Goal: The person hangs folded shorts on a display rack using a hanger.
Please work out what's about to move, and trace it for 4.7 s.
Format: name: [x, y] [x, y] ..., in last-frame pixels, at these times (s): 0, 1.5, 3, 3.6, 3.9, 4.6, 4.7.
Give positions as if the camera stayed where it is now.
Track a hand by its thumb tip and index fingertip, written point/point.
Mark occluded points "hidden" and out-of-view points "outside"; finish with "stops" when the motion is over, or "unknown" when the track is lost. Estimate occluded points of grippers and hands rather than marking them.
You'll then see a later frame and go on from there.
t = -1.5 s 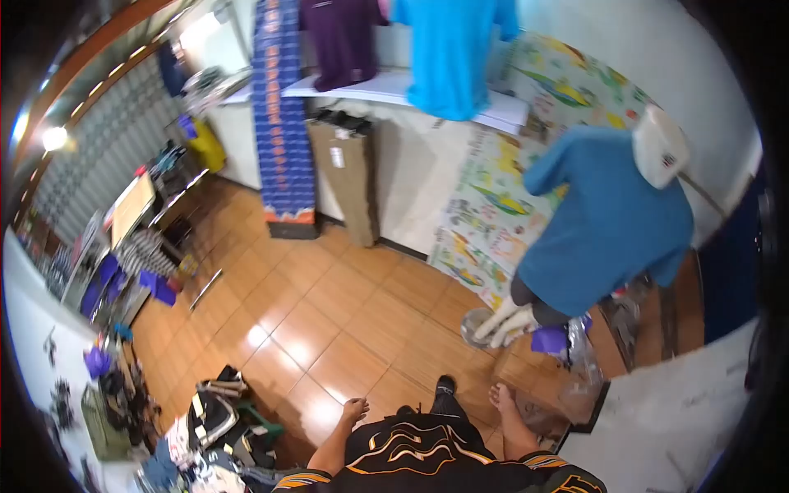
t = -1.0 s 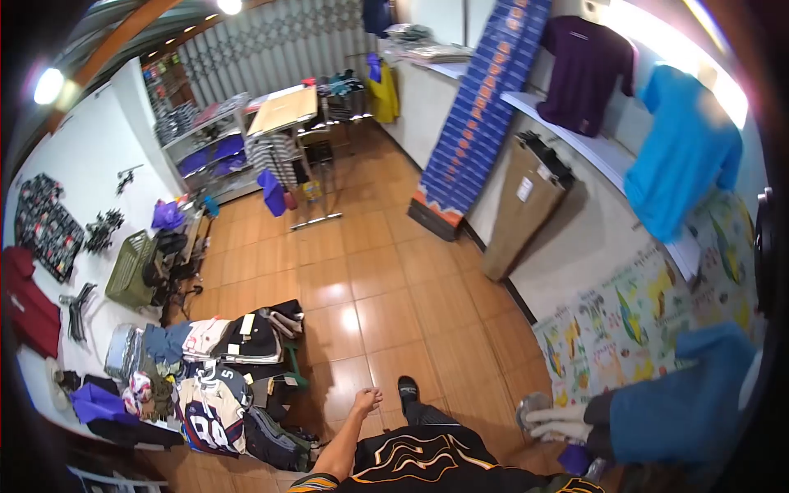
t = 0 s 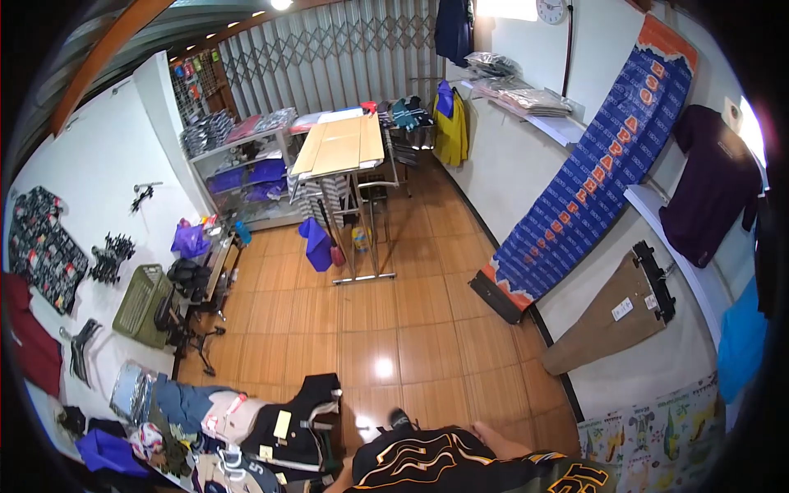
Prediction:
left hand: [354, 436]/[357, 442] [408, 94]/[436, 77] [478, 97]/[478, 103] [488, 78]/[485, 74] [490, 81]/[488, 76] [472, 72]/[475, 71] [466, 74]/[469, 73]
right hand: [469, 426]/[465, 427] [473, 308]/[475, 312] [491, 122]/[490, 123] [497, 81]/[505, 81] [495, 80]/[505, 81] [479, 101]/[476, 106] [487, 97]/[484, 98]

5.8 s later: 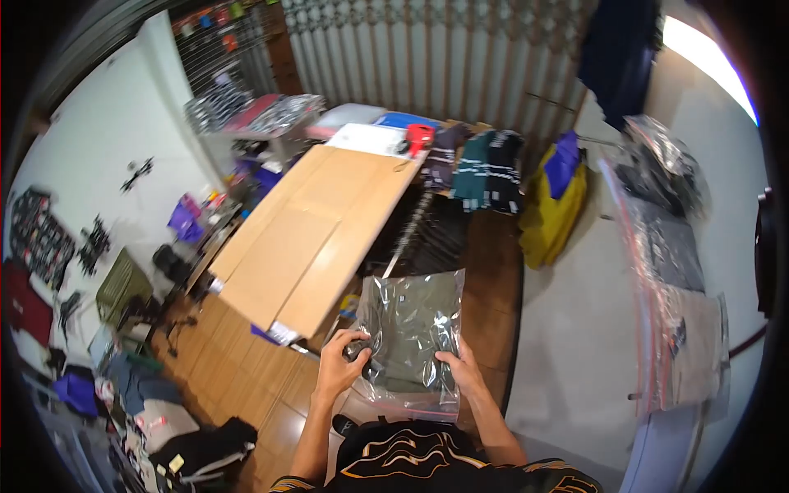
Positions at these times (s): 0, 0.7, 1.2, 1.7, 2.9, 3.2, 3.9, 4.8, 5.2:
olive green shorts: [411, 333] [248, 341] [245, 293] [272, 246] [287, 223] stops
clear plastic zip bag: [411, 343] [236, 351] [228, 299] [254, 250] [263, 223] stops
left hand: [367, 351]/[365, 339] [233, 374]/[226, 357] [223, 322]/[223, 302] [246, 276]/[248, 258] [250, 251]/[249, 229] [240, 245]/[236, 228] [276, 283]/[281, 275] [275, 269]/[280, 257] [261, 271]/[268, 261]
right hand: [437, 355]/[440, 331] [275, 372]/[289, 343] [267, 321]/[294, 298] [282, 279]/[295, 266] [289, 289]/[307, 288] [293, 293]/[296, 292] [289, 289]/[290, 290] [288, 286]/[293, 292] [276, 282]/[289, 286]

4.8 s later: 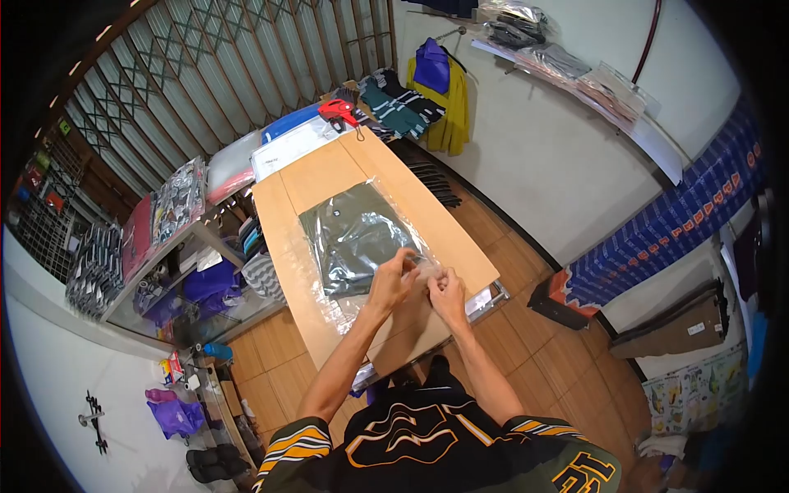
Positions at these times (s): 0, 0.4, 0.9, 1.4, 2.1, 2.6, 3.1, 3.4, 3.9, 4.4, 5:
olive green shorts: [357, 239] [357, 239] [357, 239] [357, 239] [357, 239] [357, 239] [362, 234] [371, 254] [385, 277] [383, 286] [385, 284]
clear plastic zip bag: [364, 250] [363, 252] [364, 252] [364, 250] [357, 247] [364, 248] [367, 251] [368, 257] [367, 261] [355, 244] [179, 237]
left hand: [416, 270]/[410, 255] [390, 301]/[384, 285] [387, 296]/[384, 291] [371, 295]/[364, 288] [323, 277]/[314, 268] [338, 272]/[325, 261] [332, 220]/[314, 207] [331, 221]/[320, 220] [303, 220]/[292, 223] [283, 190]/[287, 193] [126, 249]/[134, 249]
right hand: [430, 277]/[436, 278] [417, 287]/[434, 273] [416, 291]/[434, 272] [419, 289]/[434, 272] [421, 289]/[433, 273] [393, 302]/[392, 290] [387, 286]/[381, 279] [400, 306]/[397, 303] [400, 334]/[394, 320] [392, 347]/[387, 314] [368, 335]/[378, 312]

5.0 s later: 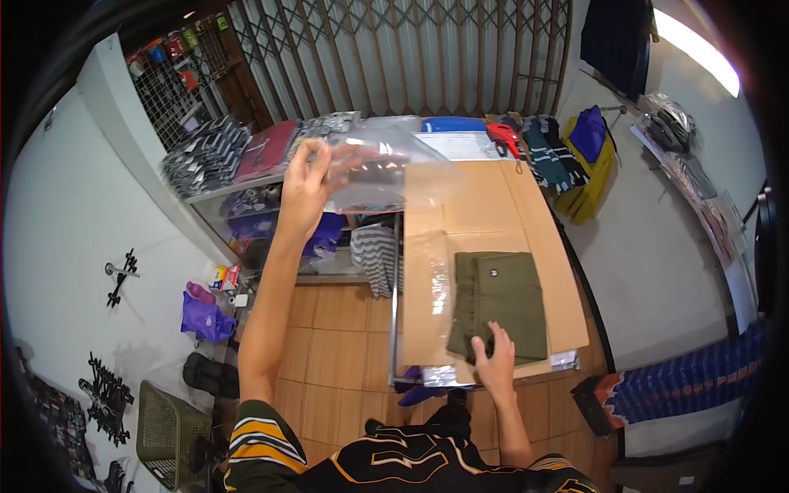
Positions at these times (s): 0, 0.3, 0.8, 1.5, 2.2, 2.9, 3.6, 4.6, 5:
clear plastic zip bag: [388, 166] [282, 272] [283, 345] [316, 268] [357, 178] [392, 122] [388, 139] [385, 129] [387, 135]
left hand: [323, 144]/[330, 149] [207, 282]/[218, 290] [207, 313]/[213, 315] [257, 230]/[260, 232] [318, 145]/[321, 147] [364, 87]/[365, 90] [370, 110]/[369, 111] [375, 155]/[372, 154] [344, 154]/[358, 146]
right hand: [475, 341]/[491, 326] [395, 332]/[402, 313] [326, 332]/[338, 312] [365, 229]/[365, 231] [392, 145]/[394, 149] [416, 82]/[416, 88] [376, 137]/[384, 129] [391, 150]/[401, 143] [367, 200]/[373, 201]

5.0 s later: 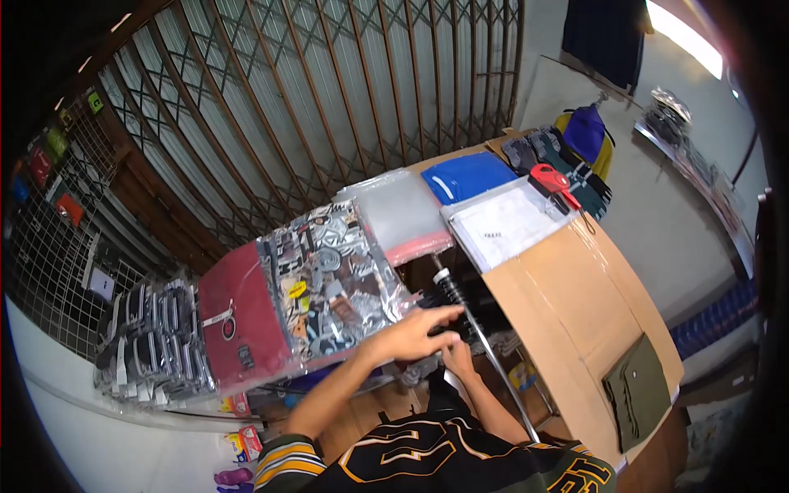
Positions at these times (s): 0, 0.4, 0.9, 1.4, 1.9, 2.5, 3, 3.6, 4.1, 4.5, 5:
olive green shorts: [637, 389] [637, 389] [637, 389] [637, 389] [637, 389] [632, 393] [625, 390] [616, 390] [614, 369] [613, 359] [610, 344]
left hand: [455, 339]/[460, 307] [433, 453]/[428, 433] [554, 488]/[560, 469] outside/[634, 481] [643, 448]/[649, 425] [655, 425]/[647, 421] [648, 421]/[645, 419] [649, 413]/[639, 415] [625, 391]/[614, 382] [620, 375]/[615, 360] [631, 368]/[627, 363]
right hand: [441, 341]/[445, 335] [484, 418]/[485, 417] outside outside [632, 484]/[632, 479] [682, 403]/[680, 397] [667, 373]/[664, 365] [646, 376]/[644, 356] [652, 395]/[657, 365] [644, 400]/[651, 371] [636, 384]/[644, 354]

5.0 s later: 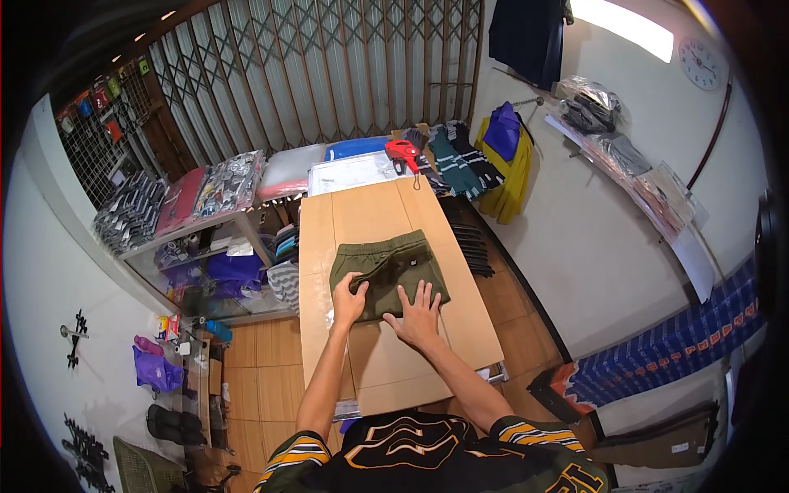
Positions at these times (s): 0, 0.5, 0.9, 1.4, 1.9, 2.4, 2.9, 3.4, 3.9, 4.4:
olive green shorts: [388, 276] [395, 299] [393, 311] stops
left hand: [365, 281]/[361, 274] [377, 364]/[376, 356] [394, 352]/[386, 334] unknown
right hand: [388, 315]/[404, 286] [474, 316]/[473, 308] [438, 337]/[453, 311] [413, 353]/[425, 325] [442, 435]/[439, 424] [368, 442]/[366, 439] [291, 465]/[290, 461] [233, 465]/[233, 463] [145, 464]/[147, 463] [103, 448]/[105, 440]

